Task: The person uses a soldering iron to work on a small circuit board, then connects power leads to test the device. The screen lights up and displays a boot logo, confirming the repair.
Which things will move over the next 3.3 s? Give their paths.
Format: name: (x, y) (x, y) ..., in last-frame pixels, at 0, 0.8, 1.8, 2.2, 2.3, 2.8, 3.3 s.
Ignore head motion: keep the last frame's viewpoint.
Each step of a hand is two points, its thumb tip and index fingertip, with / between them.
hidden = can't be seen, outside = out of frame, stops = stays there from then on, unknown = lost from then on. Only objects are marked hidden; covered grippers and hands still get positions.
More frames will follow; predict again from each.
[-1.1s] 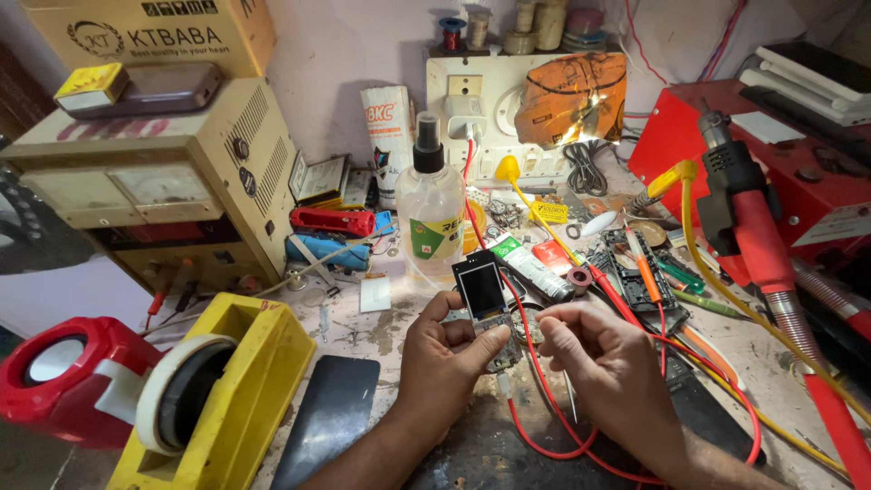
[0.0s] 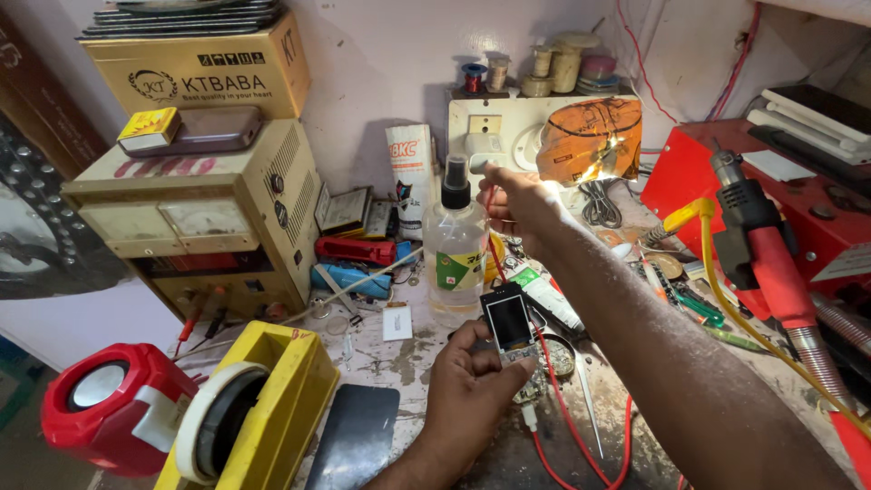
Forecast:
red USB charging cable: (572, 429) (574, 433) (590, 458) (588, 460) (590, 463) stops
right hand: (487, 167)/(483, 187) (492, 171)/(493, 188) (545, 367)/(533, 361) stops

